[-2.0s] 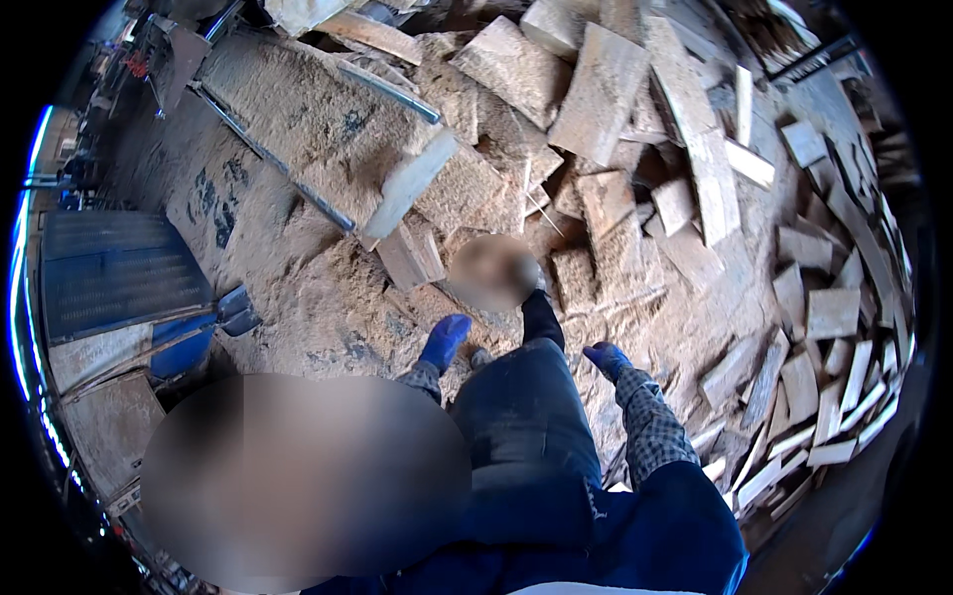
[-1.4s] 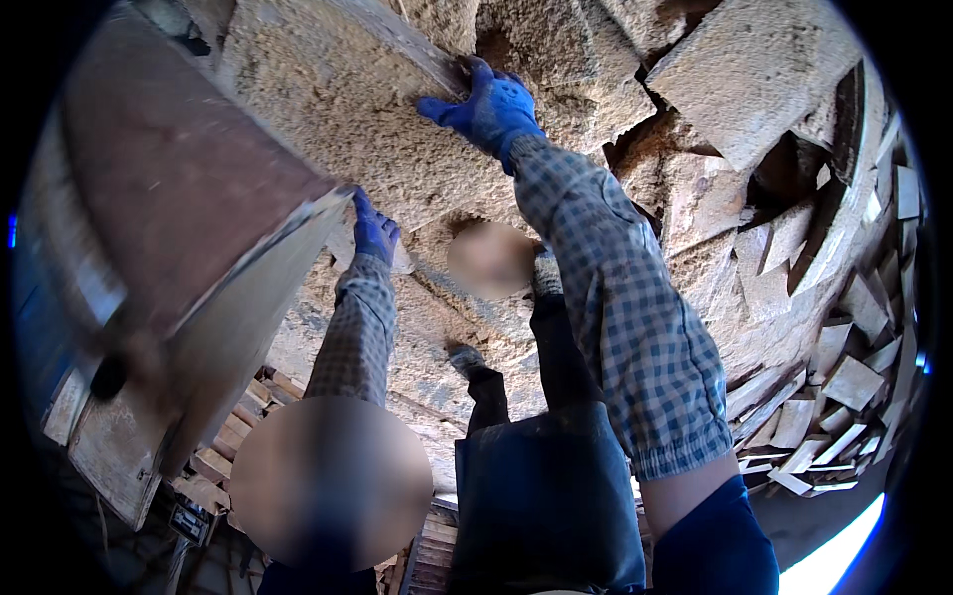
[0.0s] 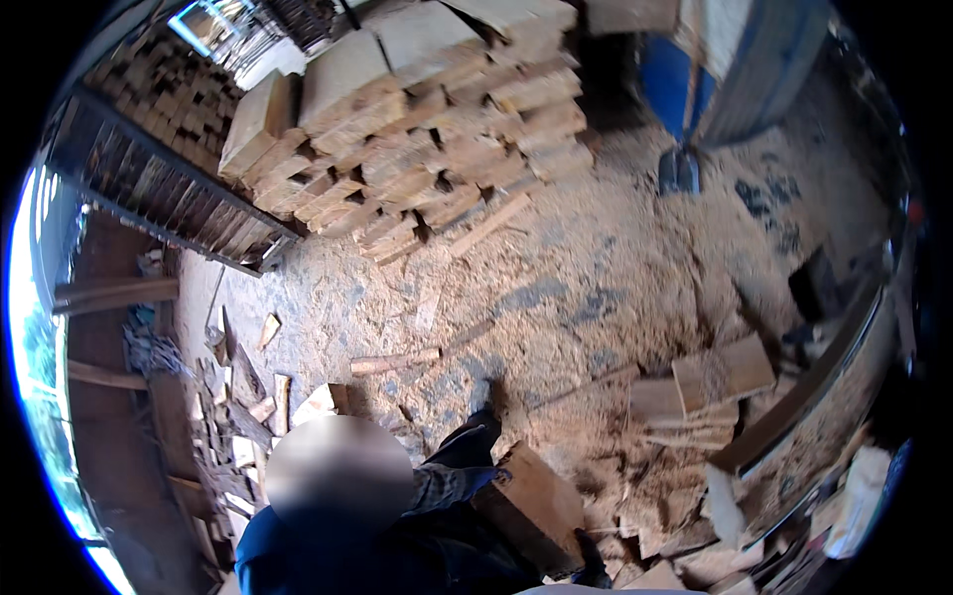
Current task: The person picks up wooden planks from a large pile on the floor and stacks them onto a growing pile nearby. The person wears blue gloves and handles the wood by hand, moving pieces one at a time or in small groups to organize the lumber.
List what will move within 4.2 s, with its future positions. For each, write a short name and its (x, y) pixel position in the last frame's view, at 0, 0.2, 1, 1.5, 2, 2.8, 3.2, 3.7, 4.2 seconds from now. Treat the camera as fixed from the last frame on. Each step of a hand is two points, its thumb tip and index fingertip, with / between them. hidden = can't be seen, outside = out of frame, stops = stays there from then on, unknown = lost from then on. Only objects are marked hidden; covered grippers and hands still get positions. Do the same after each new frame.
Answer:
thick wide wooden slab: (532, 509) (503, 442) (312, 80) (312, 80) (312, 80) (312, 80) hidden hidden hidden
bunch of thin wooden planks: (709, 387) (709, 387) (709, 387) (709, 387) (709, 387) (709, 387) (709, 387) (709, 387) (682, 395)
left hand: (509, 475)/(510, 484) (459, 407)/(464, 414) (326, 258)/(336, 265) (376, 230)/(375, 234) (431, 228)/(430, 229) (466, 318)/(467, 314) (532, 314)/(533, 309) (604, 336)/(612, 333) (677, 399)/(688, 422)
right hand: (584, 504)/(577, 502) (563, 456)/(555, 456) (413, 183)/(414, 194) (534, 303)/(534, 312) (400, 434)/(396, 445) (441, 475)/(436, 468) (436, 449)/(432, 444) (528, 411)/(522, 406) (543, 426)/(521, 432)

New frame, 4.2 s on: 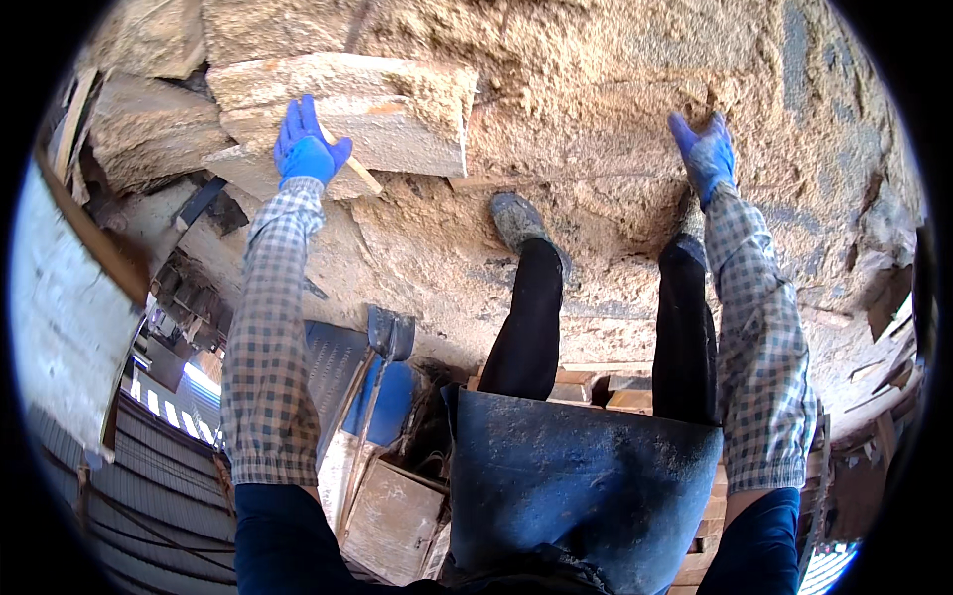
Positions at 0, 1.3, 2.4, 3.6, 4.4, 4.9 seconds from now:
bunch of thin wooden planks: (343, 122) (342, 122) (230, 228) (275, 501) (70, 353) (86, 325)
brown plank with a dark knot: (596, 190) (574, 145) (525, 160) (717, 434) (736, 589) hidden
left hand: (344, 137)/(306, 95) (426, 146)/(456, 103) (247, 302)/(251, 272) (258, 513)/(203, 437) (86, 344)/(69, 336) (140, 384)/(146, 367)
right hand: (672, 118)/(715, 112) (645, 133)/(665, 141) (592, 188)/(615, 168) (738, 463)/(734, 418) outside/(766, 559) unknown

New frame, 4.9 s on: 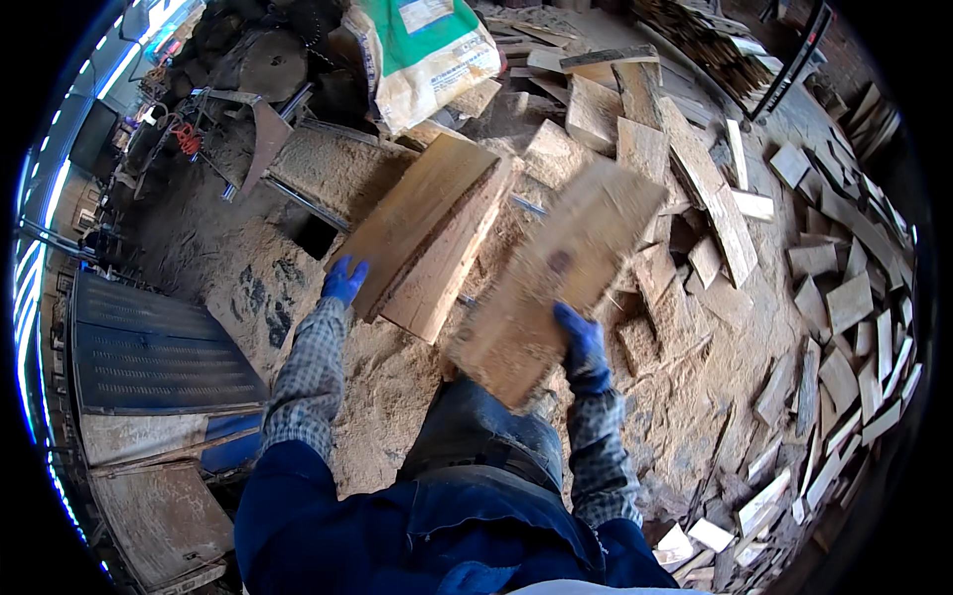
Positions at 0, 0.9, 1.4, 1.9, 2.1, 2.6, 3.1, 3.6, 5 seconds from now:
bunch of thin wooden planks: (426, 235) (415, 218) (494, 190) (454, 237) (454, 237) (454, 237) hidden hidden hidden
brown plank with a dark knot: (554, 283) (442, 265) (430, 239) (444, 207) (429, 214) stops
long reddish plank with bark edge: hidden hidden hidden hidden hidden hidden hidden (524, 344) (561, 247)
short tan plank: (675, 315) (675, 315) (675, 315) (675, 315) (675, 315) (675, 315) (675, 315) (677, 326) (711, 317)
left hand: (365, 266)/(349, 257) (414, 207)/(406, 222) (409, 215)/(403, 211) (482, 221)/(477, 203) (574, 329)/(574, 312) (565, 356)/(558, 358) (581, 381)/(567, 380) (550, 347)/(538, 360) (497, 341)/(495, 320)
right hand: (561, 315)/(553, 309) (474, 246)/(483, 265) (467, 210)/(502, 234) (544, 321)/(535, 331) (613, 350)/(603, 356) (670, 446)/(666, 453) (688, 362)/(694, 365) (688, 314)/(697, 312) (728, 312)/(718, 315)

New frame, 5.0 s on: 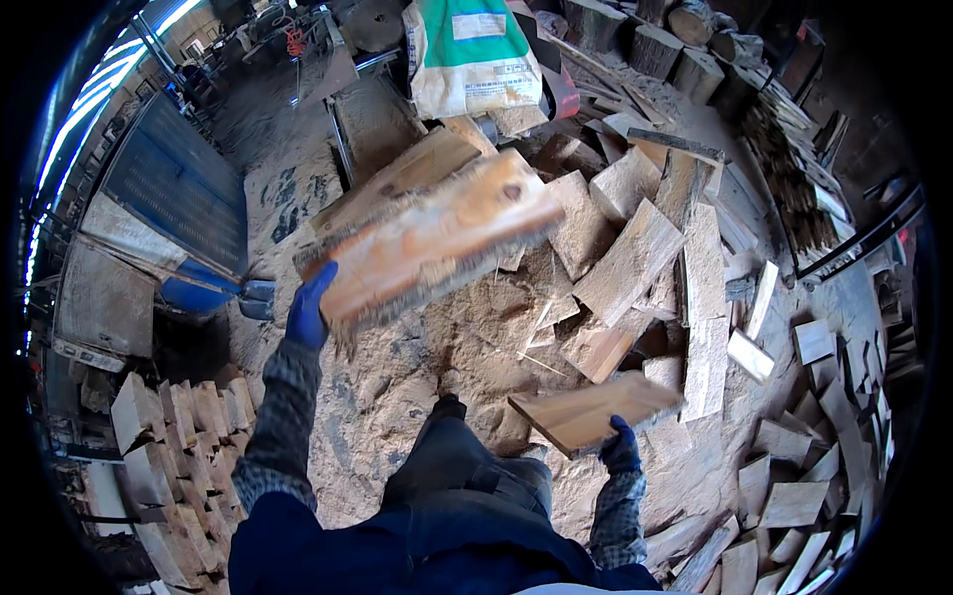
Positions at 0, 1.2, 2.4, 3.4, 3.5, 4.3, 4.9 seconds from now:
long reddish plank with bark edge: (432, 241) (417, 213) hidden hidden hidden hidden hidden
short tan plank: (596, 412) (386, 187) hidden hidden hidden hidden hidden
wide flat sawdust-covered plank: (628, 260) (628, 260) (615, 255) (401, 178) (405, 176) (405, 171) (378, 184)
narrow plank with dark bark edge: (675, 190) (675, 190) (675, 190) (675, 190) (675, 190) (657, 195) (560, 246)
left hand: (327, 269)/(345, 261) (419, 267)/(419, 233) (406, 225)/(404, 188) (423, 168)/(414, 146) stops
right hand: (617, 418)/(608, 416) (539, 415)/(539, 430) (605, 295)/(600, 297) (494, 292)/(492, 302) (522, 300)/(522, 310) (652, 234)/(653, 242) (587, 284)/(580, 286)

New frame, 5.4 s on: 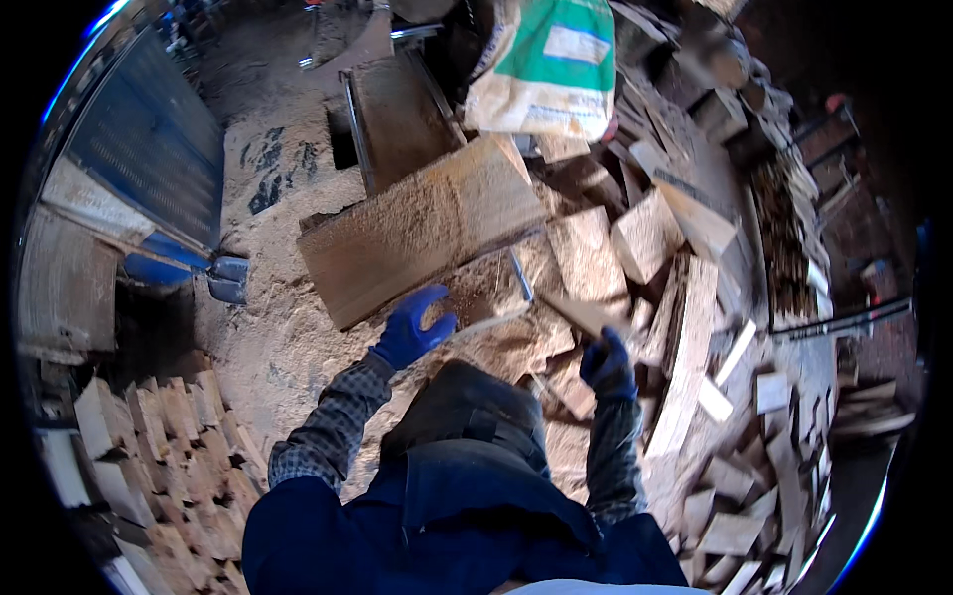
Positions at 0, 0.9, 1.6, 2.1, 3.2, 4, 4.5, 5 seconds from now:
narrow plank with dark bark edge: (584, 315) (437, 218) stops
thick sawdust-covered slab with bark edge: (566, 446) (566, 446) (566, 446) (555, 448) (569, 470) (468, 531) outside hidden
left hand: (452, 320)/(442, 290) (416, 279)/(417, 231) (496, 448)/(489, 433) (550, 415)/(543, 410) (562, 467)/(569, 437) (508, 512)/(494, 497) outside outside
right hand: (604, 331)/(602, 338) (537, 471)/(543, 472) (524, 501)/(514, 502) (567, 473)/(555, 466) (521, 483)/(511, 476) (453, 521)/(453, 501) outside/(297, 593) (108, 549)/(102, 539)

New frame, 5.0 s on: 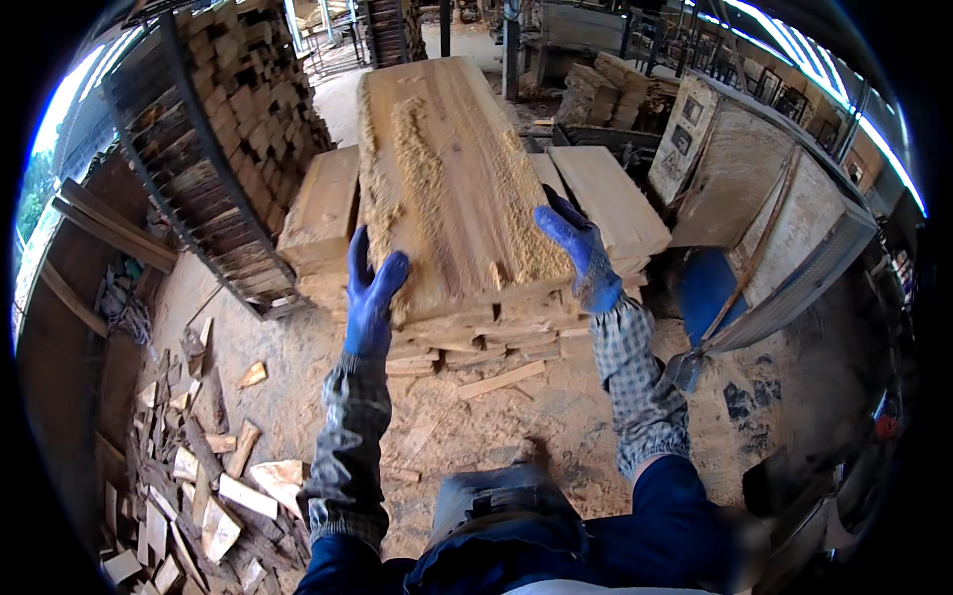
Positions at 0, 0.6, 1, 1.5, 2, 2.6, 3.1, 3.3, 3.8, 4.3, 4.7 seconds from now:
thick sawdust-covered slab with bark edge: (454, 186) (532, 172) (521, 189) (521, 189) hidden hidden hidden hidden hidden hidden hidden
left hand: (396, 260)/(367, 230) (555, 256)/(564, 220) (553, 241)/(571, 217) (548, 231)/(564, 204) (486, 477)/(495, 470) outside outside outside outside outside outside
right hand: (542, 216)/(542, 191) (570, 350)/(573, 350) (563, 499)/(559, 512) (433, 534)/(423, 540) outside outside/(352, 590) outside outside outside outside outside

